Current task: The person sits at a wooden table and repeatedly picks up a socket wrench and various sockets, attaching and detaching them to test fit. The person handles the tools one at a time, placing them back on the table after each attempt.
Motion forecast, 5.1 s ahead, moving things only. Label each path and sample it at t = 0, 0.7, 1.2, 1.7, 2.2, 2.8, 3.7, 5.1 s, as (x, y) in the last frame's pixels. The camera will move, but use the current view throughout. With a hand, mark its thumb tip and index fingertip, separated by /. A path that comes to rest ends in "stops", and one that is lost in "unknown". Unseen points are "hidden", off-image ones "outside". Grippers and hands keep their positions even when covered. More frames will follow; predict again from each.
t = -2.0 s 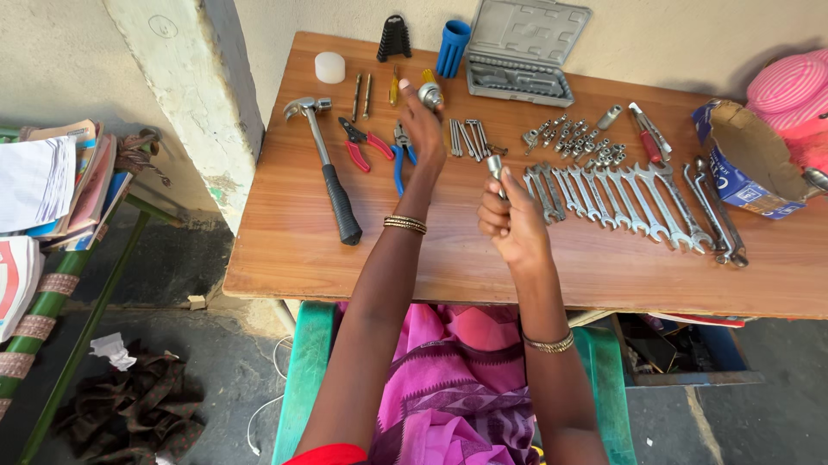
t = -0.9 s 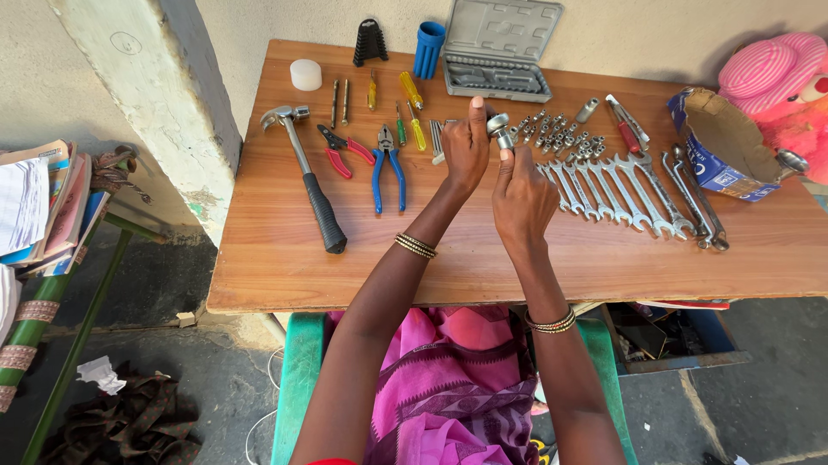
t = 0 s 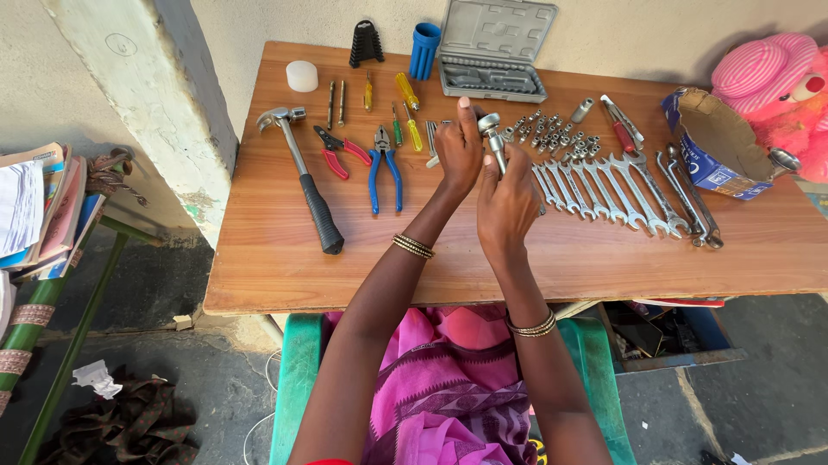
chrome ratchet wrench: (480, 129) (484, 136) (474, 125) (454, 120) (487, 168) (537, 242) (506, 137) (529, 161)
long chrome socket: (498, 150) (499, 151) (491, 142) (469, 222) (560, 272) (565, 260) (531, 148) (553, 165)
left hand: (465, 103)/(486, 123) (470, 106)/(491, 126) (459, 99)/(481, 120) (439, 95)/(465, 111) (554, 131)/(541, 150) (546, 238)/(543, 233) (507, 128)/(520, 134) (512, 159)/(500, 193)
right hand: (489, 158)/(504, 152) (511, 147)/(499, 163) (487, 151)/(498, 148) (483, 219)/(470, 235) (568, 276)/(539, 283) (567, 265)/(571, 248) (533, 159)/(542, 142) (562, 171)/(562, 153)

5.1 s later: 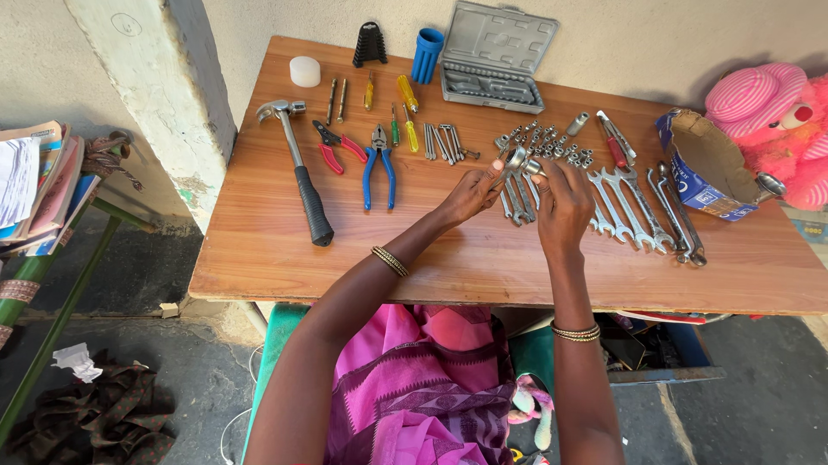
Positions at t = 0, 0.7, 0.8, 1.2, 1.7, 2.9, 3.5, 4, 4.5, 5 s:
chrome ratchet wrench: (511, 164) (496, 147) (493, 147) (488, 138) (459, 111) (487, 135) (493, 140) stops
long chrome socket: (533, 168) (514, 165) (511, 167) (503, 149) (499, 188) (506, 151) (507, 152) (501, 150) (501, 148) (500, 160)
left hand: (495, 161)/(483, 194) (483, 149)/(476, 180) (486, 147)/(478, 173) (486, 140)/(470, 158) (457, 118)/(459, 138) (489, 141)/(475, 150) (493, 149)/(476, 156) (481, 143)/(475, 148) (484, 149)/(477, 152) (488, 154)/(482, 140)
right hand: (541, 174)/(542, 156) (531, 168)/(510, 181) (523, 165)/(508, 172) (497, 160)/(512, 146) (509, 184)/(495, 198) (498, 155)/(515, 141) (510, 157)/(512, 153) (511, 152)/(506, 153) (500, 154)/(506, 152) (509, 150)/(496, 160)

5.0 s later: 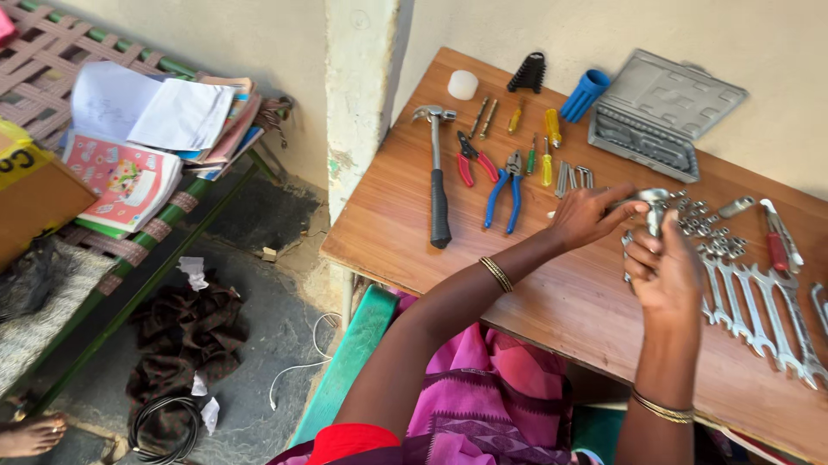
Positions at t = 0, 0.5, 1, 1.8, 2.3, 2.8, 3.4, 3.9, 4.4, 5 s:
chrome ratchet wrench: (646, 198) (640, 196) (605, 141) (648, 181) (653, 189) (659, 197) (657, 201) (656, 192) (662, 197) (657, 211)
long chrome socket: (655, 221) (652, 209) (645, 238) (663, 203) (669, 211) (666, 214) (661, 226) (669, 217) (680, 218) (659, 237)
left hand: (642, 210)/(638, 194) (640, 207)/(648, 184) (598, 137)/(609, 134) (653, 188)/(659, 167) (659, 197)/(661, 176) (663, 206)/(667, 183) (653, 203)/(662, 185) (660, 199)/(674, 172) (668, 208)/(677, 178) (659, 214)/(678, 193)
right hand: (670, 214)/(649, 219) (646, 212)/(648, 220) (660, 232)/(629, 232) (647, 206)/(670, 194) (653, 211)/(679, 197) (655, 220)/(683, 204) (678, 224)/(648, 236) (654, 220)/(673, 211) (665, 219)/(692, 208) (673, 222)/(649, 236)

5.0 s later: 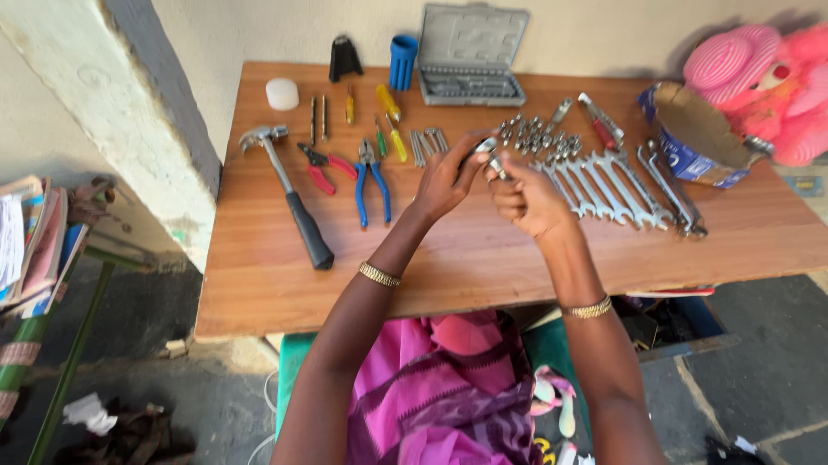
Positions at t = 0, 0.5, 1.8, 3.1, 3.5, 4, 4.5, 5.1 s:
chrome ratchet wrench: (483, 150) (432, 114) (434, 148) (503, 161) (504, 164) (519, 157) (467, 121) (496, 138)
long chrome socket: (498, 169) (520, 180) (494, 220) (526, 172) (527, 167) (535, 169) (520, 171) (514, 147)
left hand: (485, 152)/(490, 127) (424, 108)/(442, 98) (420, 114)/(456, 118) (508, 165)/(514, 146) (512, 164)/(513, 152) (516, 164)/(520, 145) (470, 122)/(477, 100) (500, 145)/(504, 123)
right hand: (501, 152)/(491, 172) (528, 168)/(506, 186) (483, 218)/(490, 220) (519, 178)/(528, 161) (528, 167)/(535, 152) (543, 156)/(533, 181) (514, 175)/(518, 163) (518, 155)/(523, 135)

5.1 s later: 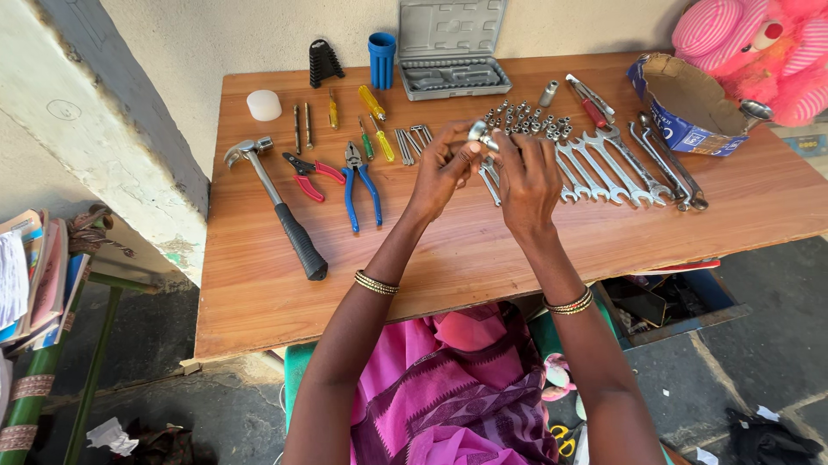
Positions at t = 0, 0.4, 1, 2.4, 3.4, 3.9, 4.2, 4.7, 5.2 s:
chrome ratchet wrench: (474, 136) (477, 141) (482, 143) (480, 144) (481, 145) (459, 120) (444, 125) (458, 135) (460, 142)
long chrome socket: (492, 143) (497, 148) (501, 150) (499, 151) (500, 152) (516, 175) (510, 176) (480, 141) (481, 144)
left hand: (478, 143)/(482, 120) (483, 148)/(487, 126) (488, 154)/(488, 125) (486, 154)/(487, 130) (489, 155)/(491, 128) (466, 135)/(465, 109) (445, 126)/(454, 110) (465, 140)/(469, 117) (468, 146)/(471, 125)
right hand: (497, 151)/(499, 131) (506, 151)/(503, 135) (502, 155)/(508, 137) (496, 156)/(506, 139) (494, 160)/(504, 144) (526, 163)/(506, 182) (507, 178)/(506, 169) (478, 150)/(484, 131) (486, 149)/(487, 141)

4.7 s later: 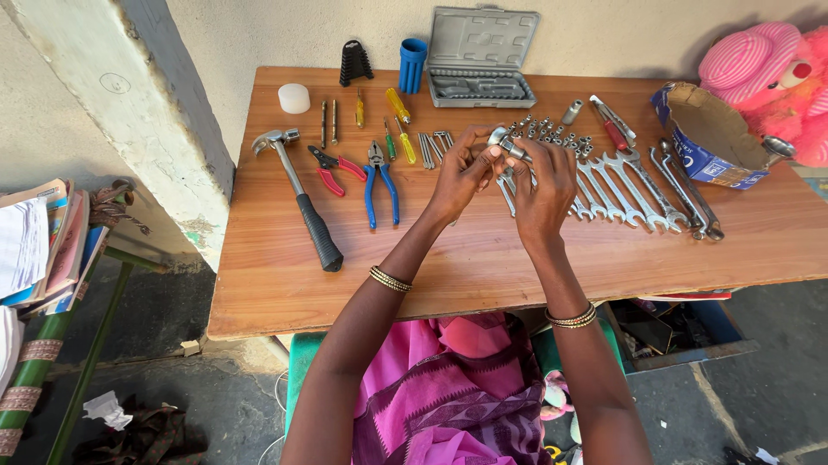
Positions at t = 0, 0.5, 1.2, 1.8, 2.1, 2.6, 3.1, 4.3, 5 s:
chrome ratchet wrench: (493, 143) (494, 150) (499, 152) (487, 180) (487, 181) (488, 182) (487, 183) (490, 159) (487, 155)
long chrome socket: (515, 150) (514, 153) (534, 172) (523, 162) (524, 165) (523, 165) (522, 166) (500, 165) (500, 147)
left hand: (499, 148)/(505, 127) (501, 155)/(505, 135) (504, 156)/(508, 137) (509, 163)/(510, 142) (509, 165)/(512, 142) (510, 165)/(513, 142) (511, 166)/(514, 144) (479, 144)/(505, 147) (474, 161)/(482, 189)
right hand: (511, 159)/(520, 141) (518, 159)/(520, 152) (523, 177)/(535, 161) (519, 172)/(529, 155) (520, 174)/(530, 156) (520, 172)/(529, 155) (523, 170)/(532, 155) (500, 175)/(510, 159) (507, 162)/(511, 142)

